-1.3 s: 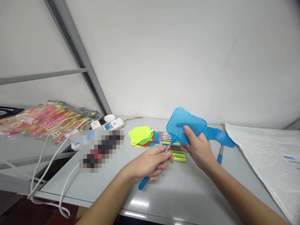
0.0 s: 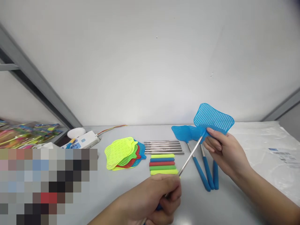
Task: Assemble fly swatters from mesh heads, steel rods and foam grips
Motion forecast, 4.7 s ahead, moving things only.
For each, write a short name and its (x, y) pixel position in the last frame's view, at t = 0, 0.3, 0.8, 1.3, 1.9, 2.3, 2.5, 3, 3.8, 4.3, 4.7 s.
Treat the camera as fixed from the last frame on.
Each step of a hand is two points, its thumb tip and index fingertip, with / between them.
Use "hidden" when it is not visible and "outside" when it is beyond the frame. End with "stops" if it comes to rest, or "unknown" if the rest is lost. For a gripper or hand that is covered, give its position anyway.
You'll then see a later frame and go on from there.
blue fly swatter: (188, 159) (189, 159) (192, 160) (192, 162) (193, 159) (194, 156) (191, 154) (202, 147) (212, 144) (215, 149) (225, 142)
left hand: (179, 177)/(172, 197) (181, 181)/(175, 201) (187, 185)/(181, 207) (183, 182)/(178, 199) (182, 181)/(179, 202) (179, 179)/(176, 199) (178, 179)/(178, 199) (176, 177)/(170, 197) (167, 175)/(162, 195) (161, 177)/(153, 197) (161, 166)/(159, 178)
right hand: (206, 128)/(221, 143) (203, 133)/(206, 152) (199, 138)/(189, 146) (208, 131)/(201, 139) (193, 147)/(185, 161) (207, 131)/(199, 140) (191, 149)/(183, 157) (210, 130)/(202, 142) (217, 129)/(210, 141) (211, 144)/(199, 153) (223, 133)/(213, 144)

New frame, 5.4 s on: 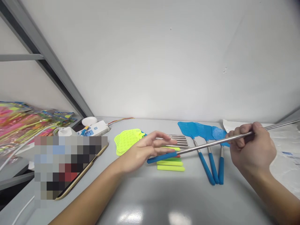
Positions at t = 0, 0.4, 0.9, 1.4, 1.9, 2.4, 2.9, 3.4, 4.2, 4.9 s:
blue fly swatter: (244, 134) (249, 132) (246, 132) (243, 132) (243, 132) (236, 136) (236, 149) (232, 133) (240, 156) (215, 143)
left hand: (159, 154)/(170, 142) (154, 134)/(170, 137) (149, 128)/(169, 137) (166, 153)/(171, 146) (160, 156)/(169, 148) (162, 141)/(165, 148) (173, 148)/(177, 158) (154, 133)/(155, 140) (167, 143)/(168, 152) (158, 135)/(159, 142)
right hand: (253, 123)/(247, 134) (260, 122)/(258, 132) (252, 124)/(251, 132) (247, 126)/(248, 132) (249, 124)/(249, 132) (240, 128)/(233, 136) (205, 149)/(185, 150) (241, 125)/(228, 128) (212, 144)/(188, 141) (226, 133)/(206, 131)

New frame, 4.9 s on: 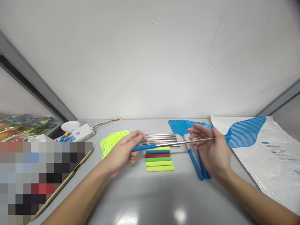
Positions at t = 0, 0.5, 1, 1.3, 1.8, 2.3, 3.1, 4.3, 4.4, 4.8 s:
blue fly swatter: (202, 140) (184, 143) (163, 135) (158, 135) (186, 138) hidden hidden (204, 149) (202, 149) (199, 150)
left hand: (145, 136)/(147, 144) (147, 139)/(149, 147) (137, 131)/(139, 138) (135, 130)/(137, 137) (158, 151)/(155, 156) (174, 164)/(174, 177) (149, 144)/(150, 136) (147, 145)/(155, 151) (152, 149)/(158, 156) (155, 152)/(158, 161)
right hand: (211, 130)/(193, 129) (190, 145)/(174, 140) (196, 134)/(199, 147) (194, 135)/(199, 148) (204, 122)/(206, 134) (173, 150)/(171, 156) (190, 198)/(179, 189) (207, 152)/(203, 139) (205, 152)/(201, 138) (203, 153)/(195, 138)

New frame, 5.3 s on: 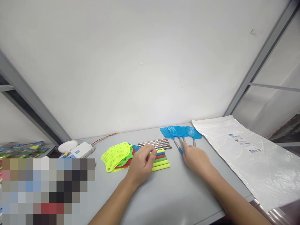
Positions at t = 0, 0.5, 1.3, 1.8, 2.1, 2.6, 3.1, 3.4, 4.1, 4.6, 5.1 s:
steel telescopic rod: (154, 141) (154, 141) (153, 143) (167, 119) (180, 135) (177, 133) (179, 138) (192, 139) (161, 147) (146, 160) (139, 161)
neon yellow foam grip: (160, 167) (160, 167) (160, 167) (160, 167) (160, 167) (160, 168) (159, 173) (156, 174) (151, 180) (151, 176) (153, 173)
left hand: (154, 151)/(156, 156) (140, 151)/(146, 139) (165, 168)/(167, 167) (164, 179)/(162, 173) (159, 179)/(156, 175) (157, 178)/(153, 177) (155, 179)/(153, 177) (156, 175)/(156, 172) (160, 178)/(158, 178) (159, 175)/(160, 171) (158, 175)/(155, 182)
right hand: (189, 153)/(183, 143) (181, 146)/(180, 140) (152, 145)/(153, 145) (166, 118)/(166, 117) (184, 123)/(183, 134) (183, 118)/(182, 137) (176, 130)/(182, 143) (194, 132)/(182, 141) (156, 147)/(164, 160) (146, 163)/(148, 164) (147, 136)/(155, 157)

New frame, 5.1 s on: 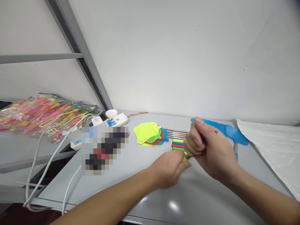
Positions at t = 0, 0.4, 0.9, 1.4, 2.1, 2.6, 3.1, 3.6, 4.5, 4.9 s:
steel telescopic rod: (201, 145) hidden hidden hidden hidden (186, 146) (174, 137) (181, 151) (185, 154) (187, 156)
neon yellow foam grip: (185, 159) (181, 157) (178, 155) (175, 153) (170, 158) (173, 157) (162, 152) (169, 163) hidden hidden
neon yellow mesh head: (146, 131) (146, 131) (146, 131) (146, 131) (146, 131) (146, 131) (146, 131) (141, 132) (208, 123) (207, 127)
left hand: (189, 163)/(184, 168) (183, 161)/(182, 168) (185, 158)/(183, 170) (163, 136)/(178, 154) (176, 146)/(170, 163) (176, 143)/(183, 175) (179, 149)/(176, 169) (181, 162)/(183, 154) (185, 159)/(188, 164) (188, 160)/(189, 169)
right hand: (197, 118)/(201, 146) (203, 113)/(194, 142) (193, 116)/(188, 143) (209, 119)/(198, 142) (193, 128)/(186, 150) (189, 117)/(189, 134) (159, 123)/(154, 122) (137, 140)/(136, 139) (227, 120)/(220, 121) (225, 124)/(220, 123)

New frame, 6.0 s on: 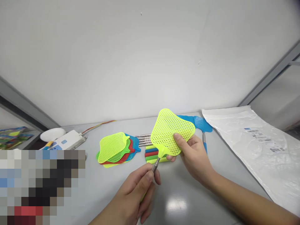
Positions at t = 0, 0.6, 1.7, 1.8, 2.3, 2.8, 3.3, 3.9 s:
steel telescopic rod: (154, 169) (155, 169) (150, 167) (153, 167) (155, 168) (158, 164) (157, 162) (166, 160)
neon yellow foam grip: (144, 196) (140, 208) (127, 212) (129, 212) (128, 223) outside (116, 219) outside
neon yellow mesh head: (172, 132) (170, 131) (174, 132) (176, 134) (176, 133) (181, 126) (194, 116) (218, 104)
left hand: (152, 170)/(159, 186) (152, 169)/(159, 184) (153, 172)/(155, 178) (156, 173)/(156, 178) (158, 171)/(158, 182) (157, 169)/(154, 184) (153, 173)/(147, 192) (151, 174)/(146, 196)
right hand: (174, 135)/(169, 134) (174, 132)/(167, 135) (160, 169)/(150, 165) (158, 161)/(150, 163) (157, 157)/(155, 164) (165, 145)/(159, 155) (181, 128)/(172, 133) (202, 112)/(196, 117)

